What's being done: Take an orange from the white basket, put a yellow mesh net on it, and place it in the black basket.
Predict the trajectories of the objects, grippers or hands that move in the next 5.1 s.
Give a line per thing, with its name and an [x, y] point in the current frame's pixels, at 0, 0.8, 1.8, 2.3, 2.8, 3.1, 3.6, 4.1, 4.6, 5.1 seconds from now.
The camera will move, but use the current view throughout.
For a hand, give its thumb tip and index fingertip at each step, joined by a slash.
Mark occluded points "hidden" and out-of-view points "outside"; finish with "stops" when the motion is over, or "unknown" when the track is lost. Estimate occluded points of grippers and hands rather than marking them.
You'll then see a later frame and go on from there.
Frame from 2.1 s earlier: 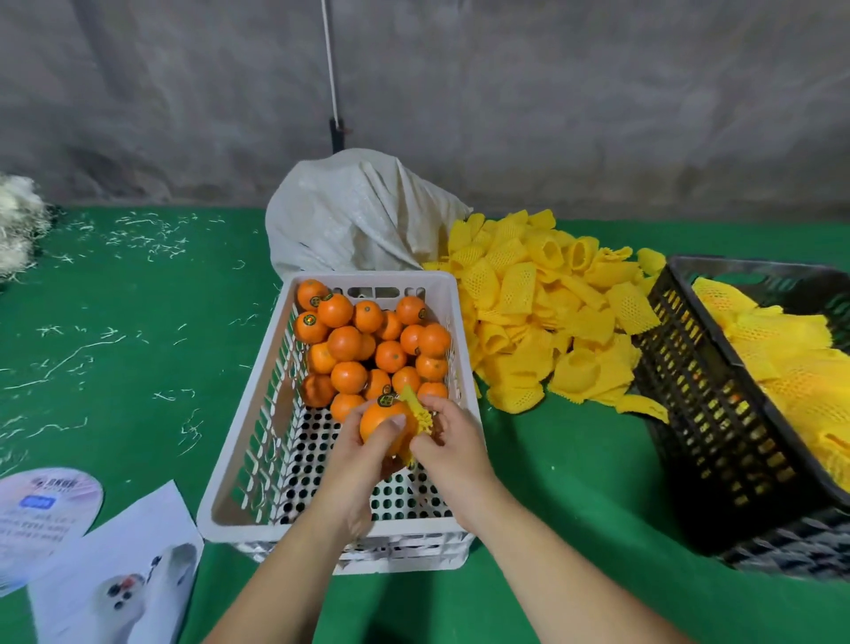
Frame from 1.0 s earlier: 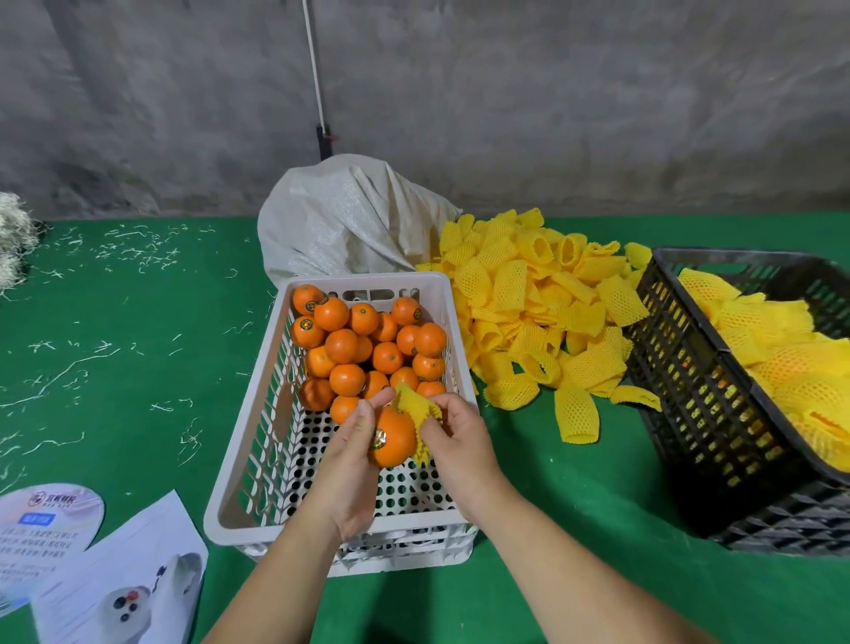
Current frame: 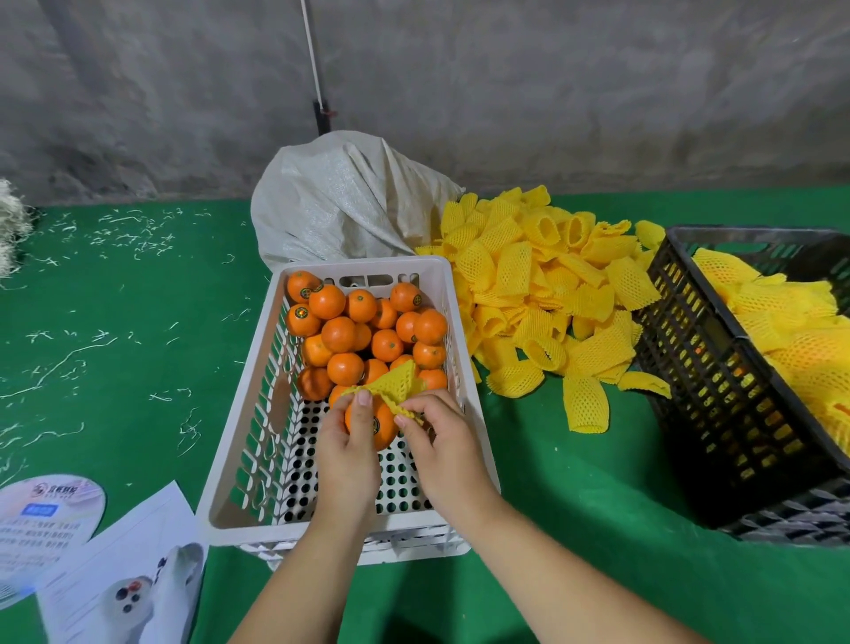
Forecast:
orange with sticker: [372, 422] [392, 405] [370, 404] [396, 406] [418, 409] [418, 400] [428, 393] [408, 396] [411, 404] [633, 304]
yellow mesh net: [392, 386] [409, 366] [397, 377] [409, 379] [408, 395] [414, 391] [425, 393] [408, 396] [410, 404] [630, 303]
left hand: [362, 390]/[383, 400] [396, 406]/[377, 376] [385, 396]/[384, 383] [368, 407]/[375, 381] [379, 415]/[385, 407] [390, 420]/[385, 399] [401, 421]/[401, 427] [380, 400]/[383, 398] [415, 440]/[385, 379] [503, 491]/[476, 406]
right hand: [400, 413]/[396, 406] [429, 402]/[434, 393] [396, 429]/[405, 425] [381, 434]/[412, 381] [390, 427]/[428, 369] [393, 422]/[430, 367] [407, 410]/[441, 371] [400, 431]/[425, 367] [383, 419]/[415, 374] [708, 269]/[662, 303]

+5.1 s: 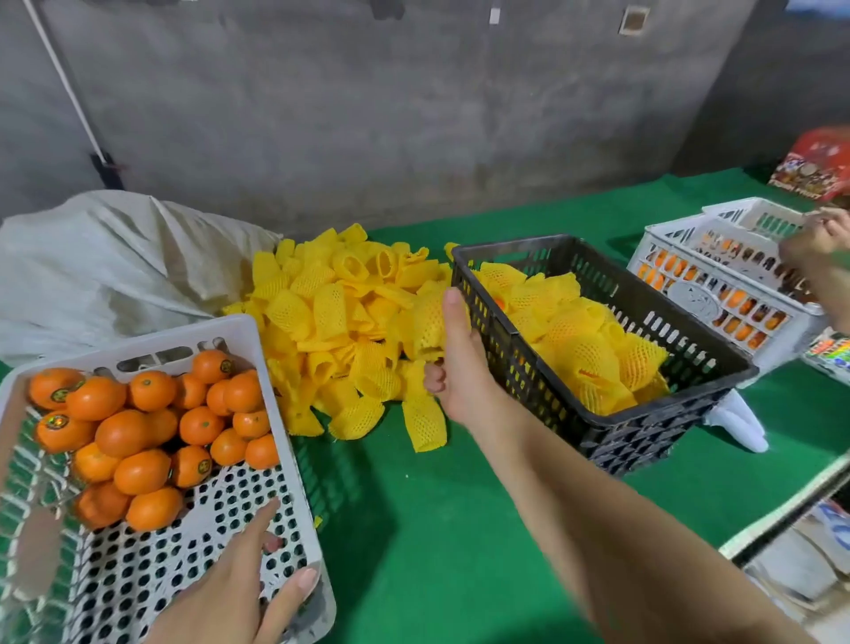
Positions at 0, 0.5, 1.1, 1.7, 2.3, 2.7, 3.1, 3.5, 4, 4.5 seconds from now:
orange with sticker: [436, 323] [572, 282] stops
yellow mesh net: [433, 323] [571, 282] stops
orange: [246, 392] [246, 392] [246, 392] [243, 392] [187, 442] [167, 489] [204, 529] [164, 530] [166, 526] [178, 532]
yellow mesh net: [377, 380] [377, 380] [377, 380] [318, 370] [291, 391] [232, 411] [239, 433] [203, 456] [203, 485] [203, 504]
left hand: [315, 562]/[280, 475] [321, 536]/[290, 471] [255, 451]/[227, 415] [262, 411]/[229, 387] [203, 448]/[207, 438] [197, 473]/[195, 442] [245, 538]/[230, 459] [213, 514]/[187, 485] [185, 534]/[170, 499] [190, 532]/[182, 489]
right hand: [452, 290]/[443, 321] [472, 302]/[488, 296] [353, 402]/[354, 387] [318, 357]/[321, 341] [263, 388]/[266, 386] [257, 416]/[231, 389] [252, 433]/[269, 441] [216, 485]/[209, 475] [207, 553]/[207, 544] [183, 566]/[206, 468]

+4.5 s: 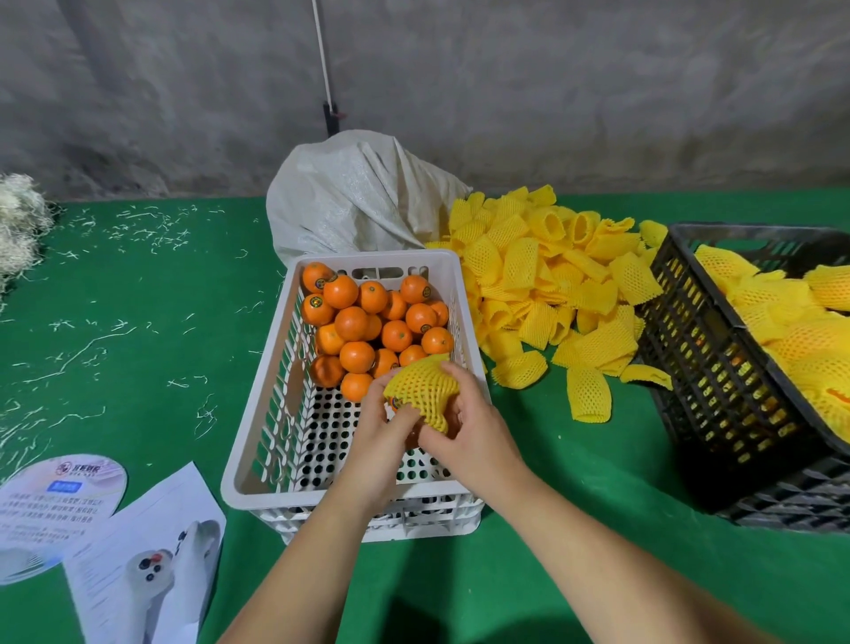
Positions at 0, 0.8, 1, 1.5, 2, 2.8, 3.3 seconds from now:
orange: [417, 398] [433, 406] [451, 392] [416, 409] [421, 416] [443, 383] [768, 277]
yellow mesh net: [424, 388] [435, 399] [449, 393] [414, 412] [420, 418] [436, 387] [760, 281]
left hand: [417, 404]/[411, 371] [403, 397]/[415, 384] [429, 414]/[438, 394] [421, 394]/[421, 377] [427, 386]/[431, 374] [418, 377]/[420, 361] [483, 416]/[476, 400]
right hand: [413, 425]/[439, 359] [419, 419]/[450, 374] [419, 423]/[464, 365] [429, 408]/[442, 358] [437, 377]/[443, 377] [428, 385]/[445, 349] [750, 271]/[806, 280]

